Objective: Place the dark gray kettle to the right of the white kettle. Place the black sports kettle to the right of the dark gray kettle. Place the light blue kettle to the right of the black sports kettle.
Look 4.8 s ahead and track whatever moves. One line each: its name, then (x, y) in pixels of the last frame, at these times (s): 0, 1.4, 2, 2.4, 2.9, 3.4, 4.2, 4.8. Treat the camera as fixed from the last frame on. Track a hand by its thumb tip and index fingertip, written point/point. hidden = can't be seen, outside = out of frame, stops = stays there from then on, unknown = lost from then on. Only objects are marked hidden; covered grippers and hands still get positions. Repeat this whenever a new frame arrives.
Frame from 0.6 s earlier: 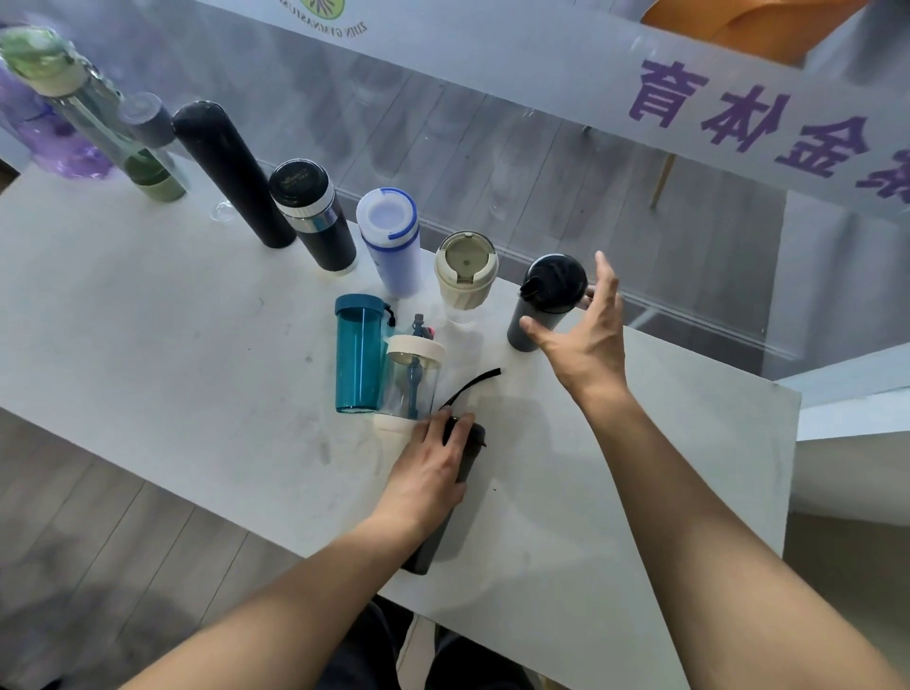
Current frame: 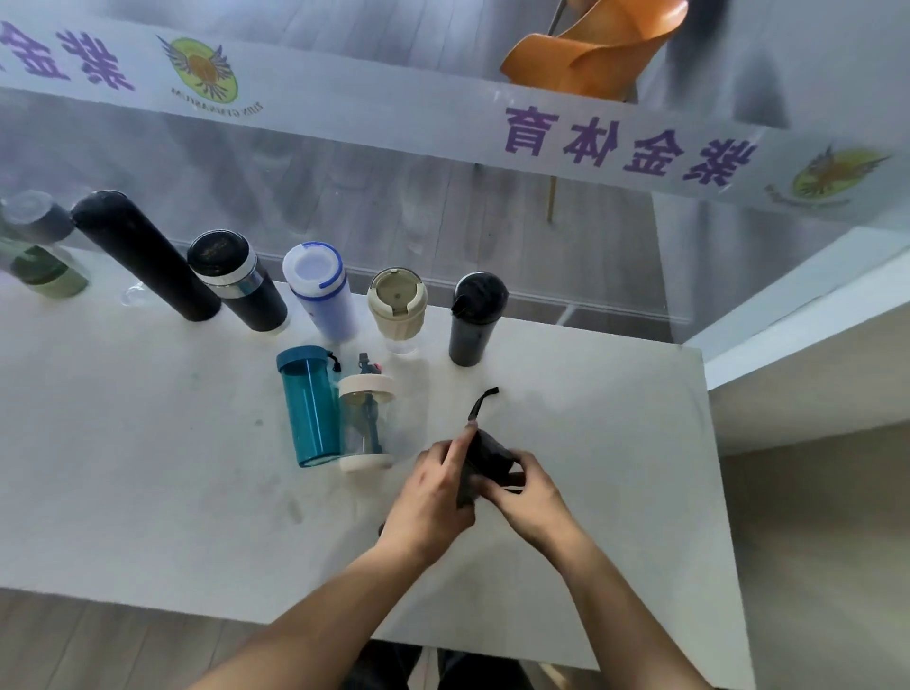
black sports bottle with strap: (462, 477) (555, 329) stops
teal translucent bottle: (311, 405) (311, 405) (311, 405) (311, 405) (313, 406) (319, 413) (516, 434) (567, 420)
small clear bottle with white lid: (367, 420) (367, 420) (367, 420) (367, 420) (365, 419) (395, 410) (601, 445) (621, 361)
left hand: (470, 499)/(472, 422) (481, 329)/(500, 280) (456, 349)/(458, 303) (341, 376)/(335, 339) (328, 370)/(302, 337) (336, 411)/(318, 345) (525, 461)/(523, 396) (572, 445)/(569, 382)
right hand: (473, 477)/(497, 453) (546, 342)/(572, 296) (554, 334)/(598, 287) (414, 390)/(436, 348) (333, 376)/(380, 363) (375, 415)/(423, 368) (579, 454)/(627, 412) (609, 380)/(633, 335)

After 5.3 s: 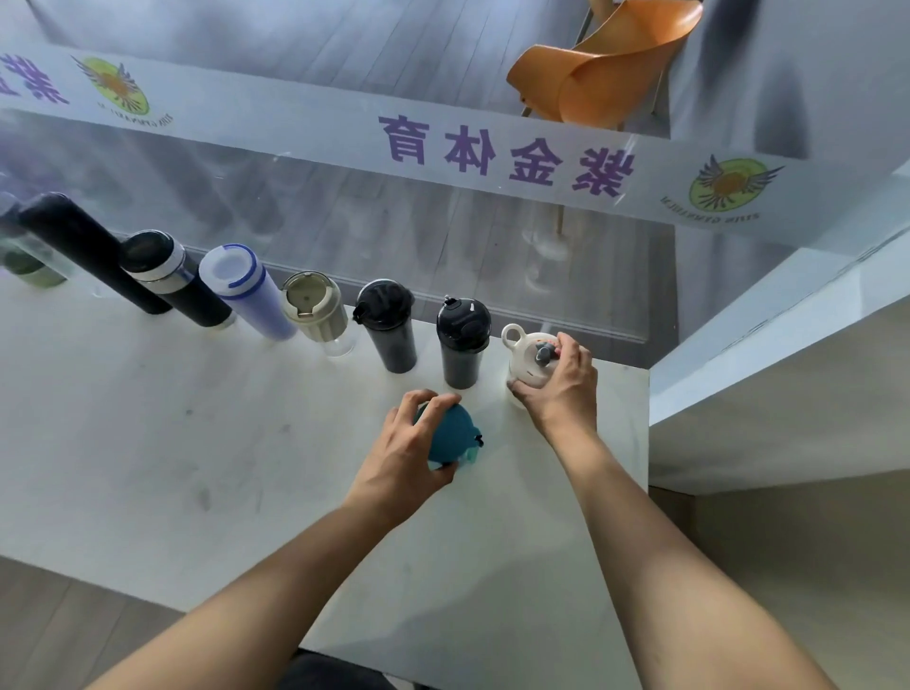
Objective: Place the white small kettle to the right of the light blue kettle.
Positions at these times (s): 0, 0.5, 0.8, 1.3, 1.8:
teal translucent bottle: (451, 437) (463, 445) (526, 461) (621, 409) (628, 387)
left hand: (452, 468)/(454, 400) (474, 478)/(471, 406) (539, 492)/(534, 416) (542, 398)/(566, 341) (527, 386)/(563, 352)
right hand: (510, 382)/(560, 338) (470, 489)/(500, 427) (496, 482)/(539, 442) (598, 421)/(641, 399) (606, 398)/(645, 381)

